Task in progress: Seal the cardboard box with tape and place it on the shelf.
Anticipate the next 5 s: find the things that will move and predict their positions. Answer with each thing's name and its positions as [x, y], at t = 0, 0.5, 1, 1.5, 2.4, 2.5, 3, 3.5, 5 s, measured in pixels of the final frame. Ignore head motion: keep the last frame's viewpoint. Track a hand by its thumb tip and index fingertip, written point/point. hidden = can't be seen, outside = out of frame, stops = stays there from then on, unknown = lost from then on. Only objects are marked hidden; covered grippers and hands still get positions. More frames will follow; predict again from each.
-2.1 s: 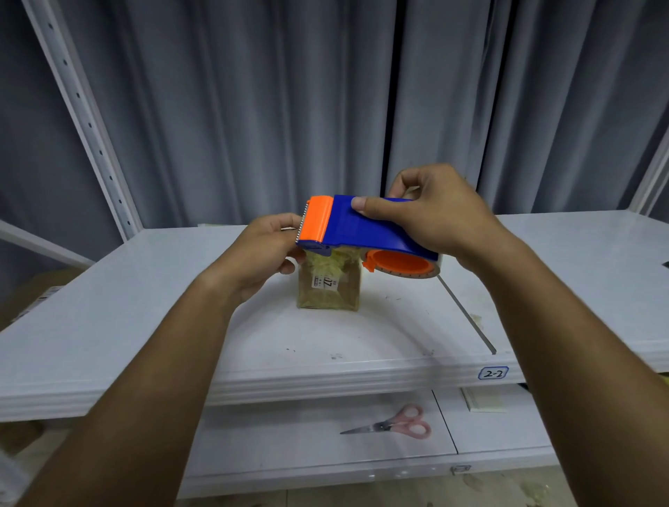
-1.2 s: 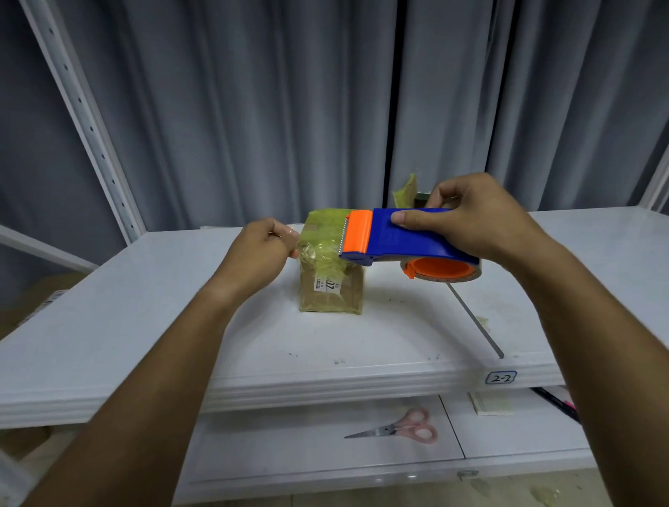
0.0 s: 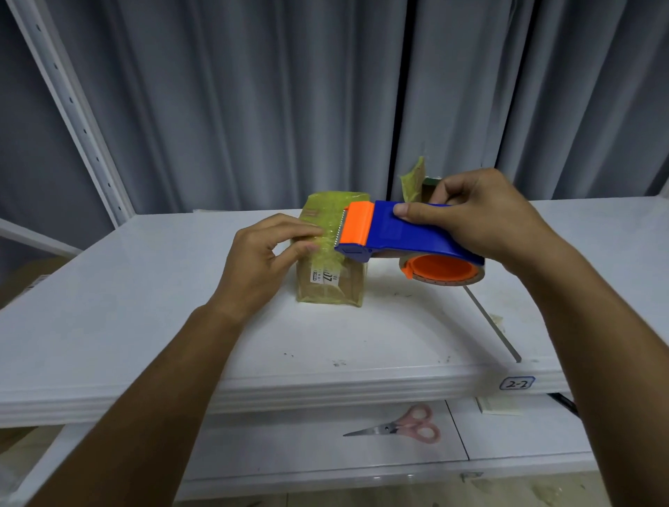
blue and orange tape dispenser: [408, 238] [447, 241] [448, 244] [467, 247] [406, 254] [404, 253] [445, 255] [452, 241] [429, 260]
taped cardboard box with white label: [330, 249] [338, 246] [346, 245] [343, 244] [334, 242] [333, 243] [333, 242] [331, 242] [327, 241]
left hand: [312, 237]/[317, 228] [310, 236]/[313, 236] [340, 235]/[357, 217] [355, 238]/[363, 223] [351, 237]/[361, 222] [351, 237]/[359, 222] [343, 241]/[350, 226] [350, 257]/[347, 229] [350, 251]/[353, 235]
right hand: [395, 200]/[424, 213] [435, 203]/[461, 220] [429, 209]/[459, 223] [449, 212]/[477, 229] [397, 224]/[427, 214] [396, 224]/[429, 216] [420, 221]/[458, 224] [431, 195]/[464, 219] [425, 237]/[450, 255]

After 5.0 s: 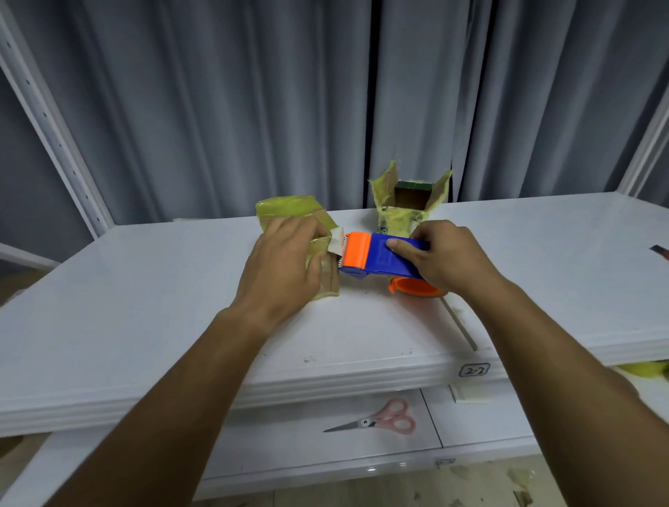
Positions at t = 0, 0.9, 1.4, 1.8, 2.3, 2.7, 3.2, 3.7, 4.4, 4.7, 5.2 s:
blue and orange tape dispenser: [390, 259] [403, 285] stops
taped cardboard box with white label: [301, 245] [291, 243] [291, 243] [291, 243] [291, 243] [291, 243] [305, 259] [305, 256] stops
black and orange utility knife: [661, 252] [661, 252] [661, 252] outside outside [569, 184] [377, 203] [345, 228] [342, 266] [353, 258] [354, 240]
left hand: [317, 254]/[320, 238] [444, 240]/[441, 233] [644, 256]/[636, 255] [639, 275]/[630, 274] [606, 265]/[597, 262] [466, 226]/[463, 227] [313, 246]/[314, 220] [312, 251]/[305, 226] [312, 237]/[306, 236] [328, 254]/[316, 220] [326, 230]/[312, 226]
right hand: [387, 238]/[412, 254] [460, 238]/[467, 238] outside outside outside [532, 219]/[529, 215] [387, 219]/[392, 235] [367, 232]/[356, 242] [355, 266]/[358, 273] [371, 270]/[368, 275] [366, 256]/[361, 256]

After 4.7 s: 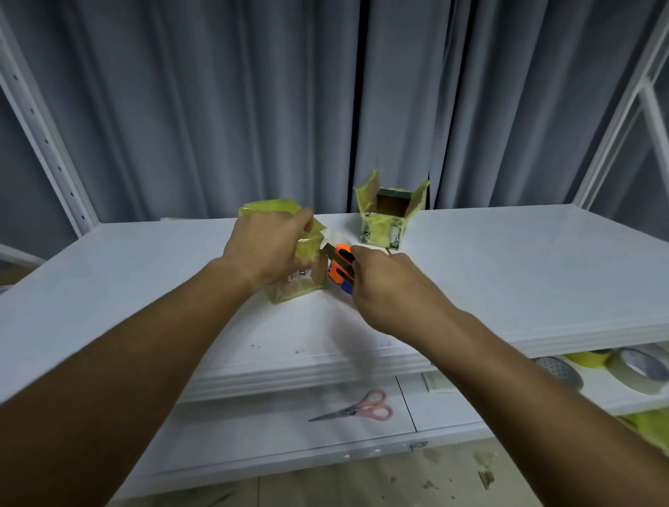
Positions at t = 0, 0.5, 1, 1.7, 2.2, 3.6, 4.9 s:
blue and orange tape dispenser: [344, 282] [344, 282] [344, 282] [344, 282] [365, 243] [400, 262] [400, 262]
taped cardboard box with white label: [289, 255] [289, 256] [288, 255] [288, 258] [280, 257] [274, 259] [273, 257]
black and orange utility knife: [344, 260] [344, 245] [325, 245] [325, 249] [364, 273] [343, 229] [338, 237]
left hand: [318, 256]/[307, 225] [316, 235]/[303, 230] [304, 237]/[289, 241] [308, 229]/[291, 234] [292, 228]/[279, 233] [320, 224]/[318, 227] [318, 227]/[321, 231]
right hand: [357, 271]/[354, 275] [352, 259]/[348, 258] [332, 251]/[332, 256] [334, 261]/[334, 246] [371, 282]/[365, 268] [350, 235]/[340, 241] [342, 241]/[337, 251]

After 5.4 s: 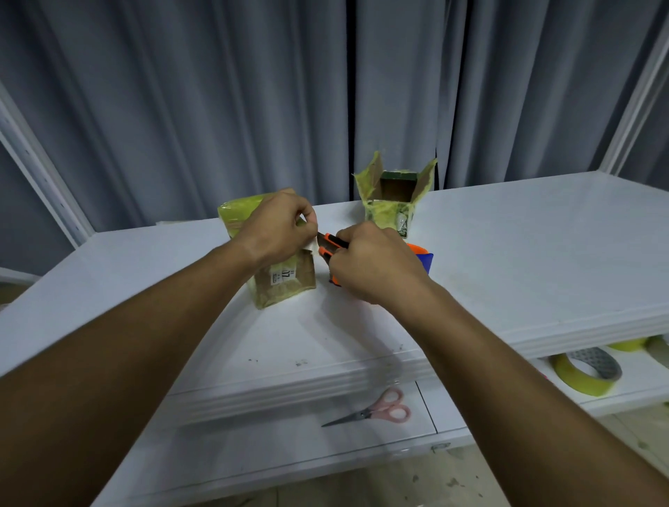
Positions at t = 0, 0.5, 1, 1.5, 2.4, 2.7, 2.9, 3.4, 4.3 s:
taped cardboard box with white label: [274, 256] [275, 255] [273, 256] [275, 257] [276, 255] [276, 256] [273, 255] [272, 255] [273, 228]
black and orange utility knife: [331, 246] [337, 250] [347, 252] [341, 238] [333, 238] [331, 242] [324, 252] [330, 265] [491, 268]
left hand: [311, 222]/[315, 228] [312, 224]/[315, 231] [310, 223]/[315, 230] [320, 232]/[313, 230] [320, 230]/[316, 231] [321, 232]/[321, 234] [320, 227]/[319, 230] [320, 224]/[319, 228] [386, 241]/[382, 241]
right hand: [335, 251]/[338, 259] [338, 260]/[336, 260] [359, 245]/[356, 254] [349, 235]/[340, 247] [334, 245]/[337, 252] [333, 245]/[336, 254] [326, 252]/[330, 258] [335, 265]/[339, 271] [503, 280]/[490, 268]

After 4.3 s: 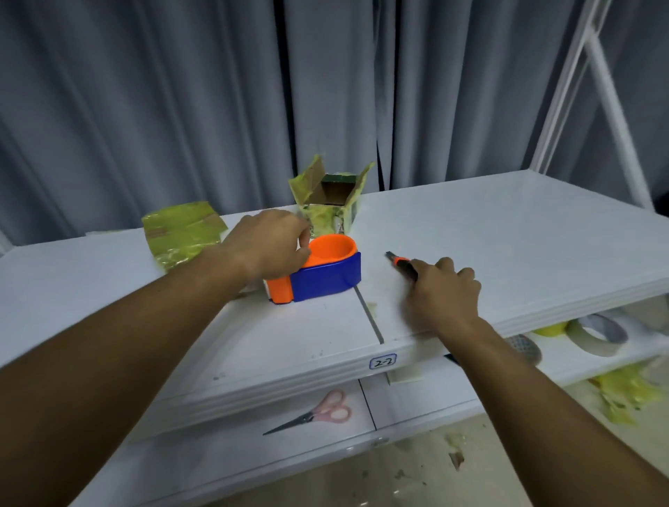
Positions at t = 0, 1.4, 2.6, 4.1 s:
taped cardboard box with white label: [188, 238] [152, 206] hidden hidden
black and orange utility knife: [406, 269] [368, 252] hidden hidden
left hand: [309, 246]/[306, 246] [196, 237]/[164, 214] unknown
right hand: [423, 278]/[415, 267] [189, 245]/[200, 243] unknown

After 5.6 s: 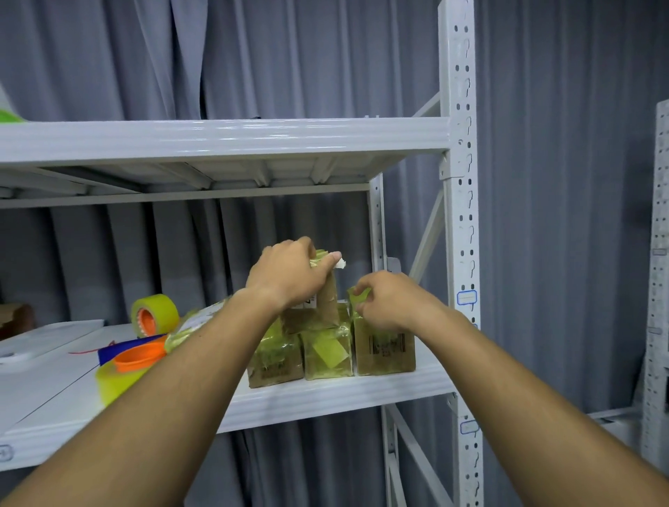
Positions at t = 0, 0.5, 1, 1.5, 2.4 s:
taped cardboard box with white label: [311, 293] [293, 286] stops
small box wrapped in yellow tape: [194, 326] [194, 326] [185, 353] [174, 333] [176, 337]
left hand: [337, 252]/[312, 260] [257, 266]/[252, 271] [245, 322]/[201, 316] [220, 281]/[207, 310] [191, 311]/[186, 321]
right hand: [359, 304]/[350, 289] [308, 297]/[302, 295] [269, 314]/[263, 311] [289, 304]/[282, 306] [275, 315]/[271, 307]

